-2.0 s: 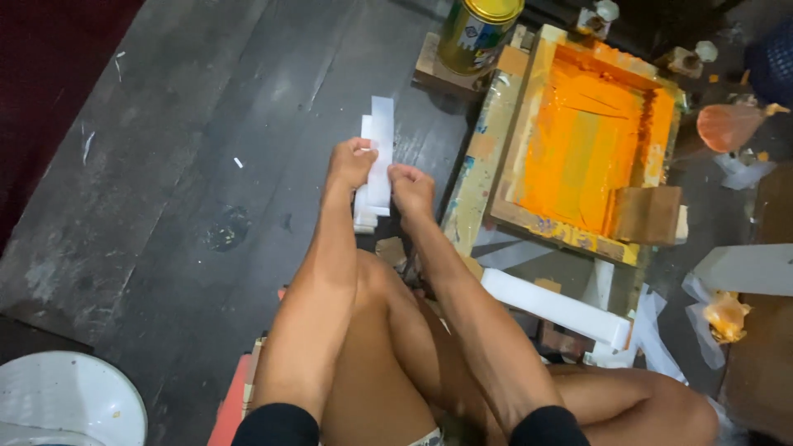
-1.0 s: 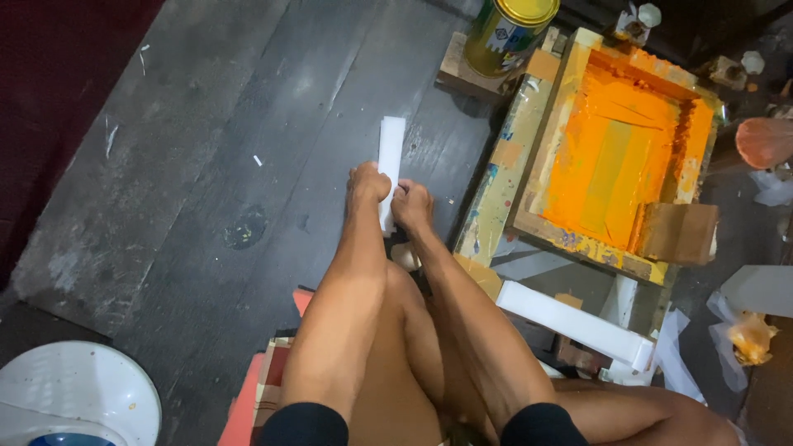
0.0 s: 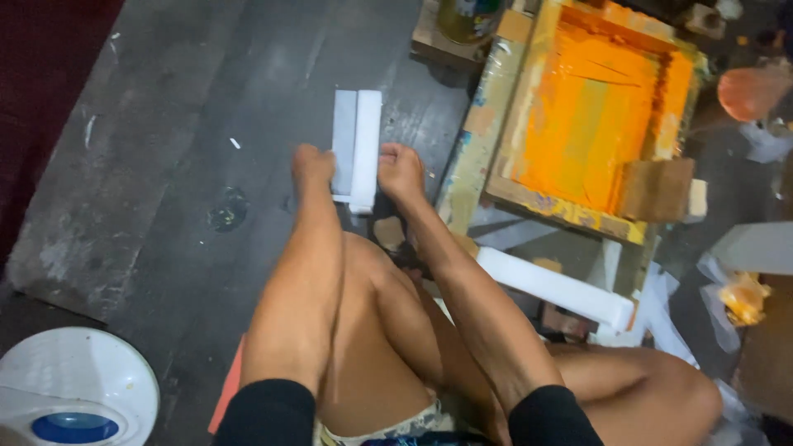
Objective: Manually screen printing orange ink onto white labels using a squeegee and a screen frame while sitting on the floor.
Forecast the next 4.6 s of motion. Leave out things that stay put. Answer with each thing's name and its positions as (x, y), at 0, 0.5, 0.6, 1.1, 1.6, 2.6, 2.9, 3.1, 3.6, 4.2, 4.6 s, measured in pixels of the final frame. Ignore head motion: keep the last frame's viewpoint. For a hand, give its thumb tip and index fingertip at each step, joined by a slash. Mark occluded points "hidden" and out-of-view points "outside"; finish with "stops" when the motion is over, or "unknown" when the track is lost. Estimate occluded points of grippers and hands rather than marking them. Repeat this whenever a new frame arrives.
translucent white label strip: (343, 146) (348, 143) (347, 143) (349, 145) (339, 148) (370, 154) (375, 150) (376, 148) (378, 149) (380, 155) (367, 142)
left hand: (327, 155)/(319, 158) (345, 161)/(330, 158) (350, 159)/(328, 158) (350, 162)/(326, 156) (342, 164)/(323, 162) (365, 142)/(354, 141) (369, 146)/(357, 134) (370, 148)/(360, 133) (377, 148)/(362, 133) (367, 163)/(357, 150) (362, 141)/(359, 137)
right hand: (384, 158)/(383, 149) (381, 158)/(381, 153) (371, 160)/(381, 149) (376, 161)/(382, 152) (379, 165)/(382, 159) (393, 152)/(391, 147) (390, 159)/(390, 152) (382, 161)/(390, 149) (387, 159)/(387, 145) (397, 157)/(399, 148) (395, 164)/(391, 164)

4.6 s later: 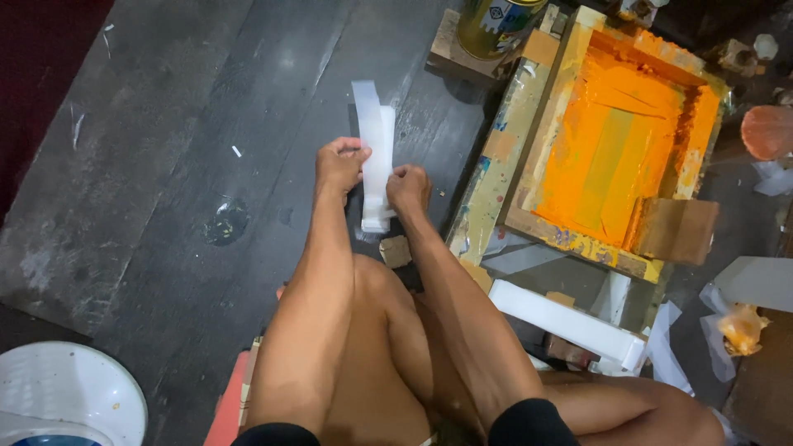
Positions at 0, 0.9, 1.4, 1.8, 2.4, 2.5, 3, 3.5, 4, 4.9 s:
stack of white labels: (379, 171) (383, 171) (384, 169) (380, 173) (408, 199) stops
stack of white labels: (565, 323) (565, 323) (565, 323) (565, 323) (553, 342) (554, 335) (555, 331) (564, 320) (564, 310) (597, 346)
translucent white label strip: (372, 154) (386, 162) (384, 166) hidden hidden hidden hidden hidden hidden hidden
left hand: (366, 153)/(363, 147) (376, 172)/(365, 164) (369, 184)/(369, 169) (371, 163)/(364, 151) (527, 366)/(535, 321) (513, 349)/(530, 321) (520, 339)/(522, 326) (531, 329)/(533, 310) (525, 295)/(528, 288) (583, 335)/(578, 333)
right hand: (400, 178)/(396, 176) (404, 178)/(399, 173) (403, 182)/(397, 174) (421, 178)/(416, 163) (623, 393)/(653, 368) (615, 392)/(644, 365) (615, 385)/(623, 371) (623, 384)/(640, 355) (640, 365)/(645, 343) (619, 385)/(686, 357)

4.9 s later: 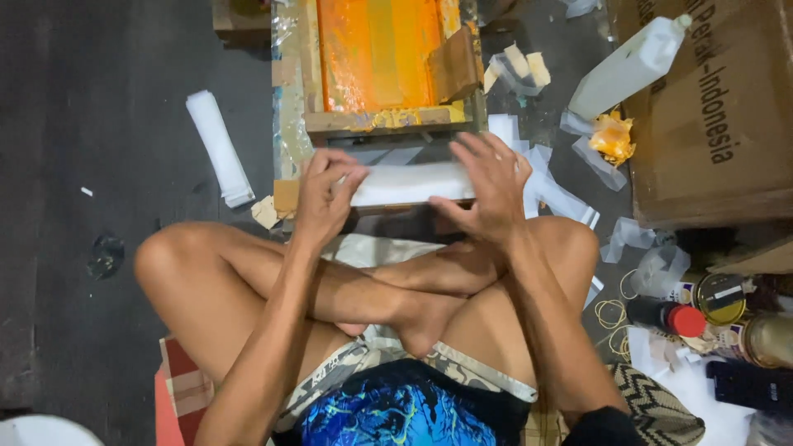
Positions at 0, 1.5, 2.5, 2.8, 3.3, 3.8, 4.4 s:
stack of white labels: (413, 183) (414, 201) (411, 195) stops
translucent white label strip: hidden hidden (423, 150) (395, 169) (410, 189) (432, 221) (413, 240)
left hand: (366, 171)/(369, 174) (436, 210)/(431, 174) (332, 119)/(344, 118) (444, 181)/(453, 183) (337, 145)/(358, 174) (405, 172)/(419, 189) (414, 176)/(423, 202)
right hand: (426, 198)/(450, 145) (424, 212)/(423, 173) (501, 184)/(499, 172) (468, 211)/(469, 197) (470, 227)/(472, 208) (426, 199)/(416, 204) (451, 192)/(442, 185)

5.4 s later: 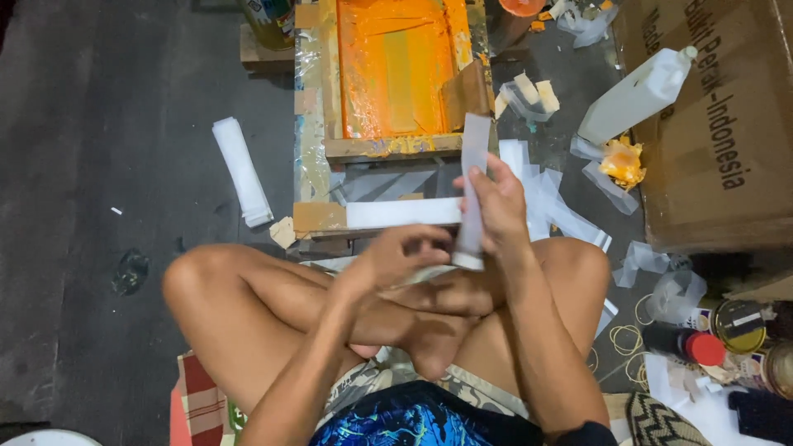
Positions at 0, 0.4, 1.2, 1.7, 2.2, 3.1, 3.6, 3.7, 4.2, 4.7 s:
translucent white label strip: (472, 192) (450, 223) (403, 139) (401, 121) (396, 114) (395, 110) (393, 107) (393, 107) hidden hidden
wooden screen frame with orange ink: (398, 67) (391, 67) (388, 17) (384, 6) (383, 3) (383, 3) (386, 4) (387, 4) (389, 59) (393, 77)
left hand: (399, 200)/(390, 197) (350, 164)/(326, 139) (333, 88)/(304, 73) (326, 66)/(299, 50) (326, 59)/(298, 55) (319, 54)/(292, 51) (320, 55)/(292, 51) (320, 55)/(294, 51) (338, 144)/(314, 137) (380, 212)/(363, 179)
right hand: (442, 197)/(445, 189) (438, 199)/(444, 183) (432, 185)/(436, 173) (397, 185)/(401, 161) (403, 185)/(402, 174) (402, 183)/(401, 164) (404, 179)/(399, 156) (406, 178)/(398, 158) (401, 233)/(396, 202) (428, 239)/(422, 202)

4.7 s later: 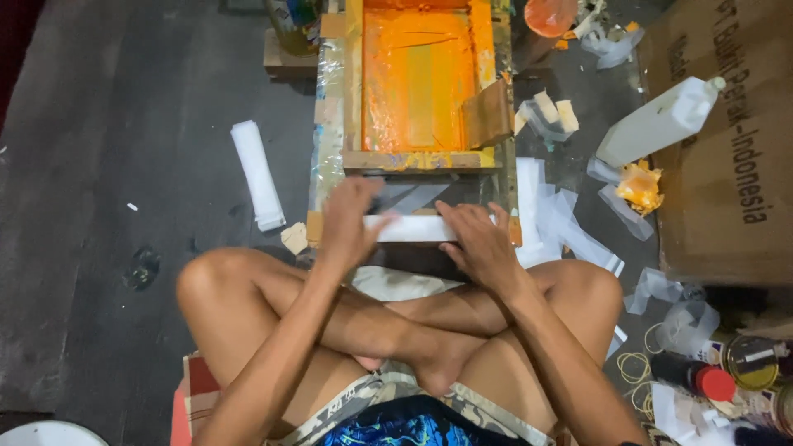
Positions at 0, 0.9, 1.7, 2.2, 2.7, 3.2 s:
stack of white labels: (428, 228) (426, 226) (438, 220) (442, 220) (438, 219) (445, 217)
left hand: (398, 218)/(383, 185) (397, 225)/(395, 219) (389, 230)/(390, 213) (389, 225)/(392, 210) stops
right hand: (443, 247)/(439, 210) (454, 226)/(454, 221) (487, 226)/(489, 217) (494, 234)/(506, 218) (487, 221)/(491, 217) (498, 224)/(502, 226)

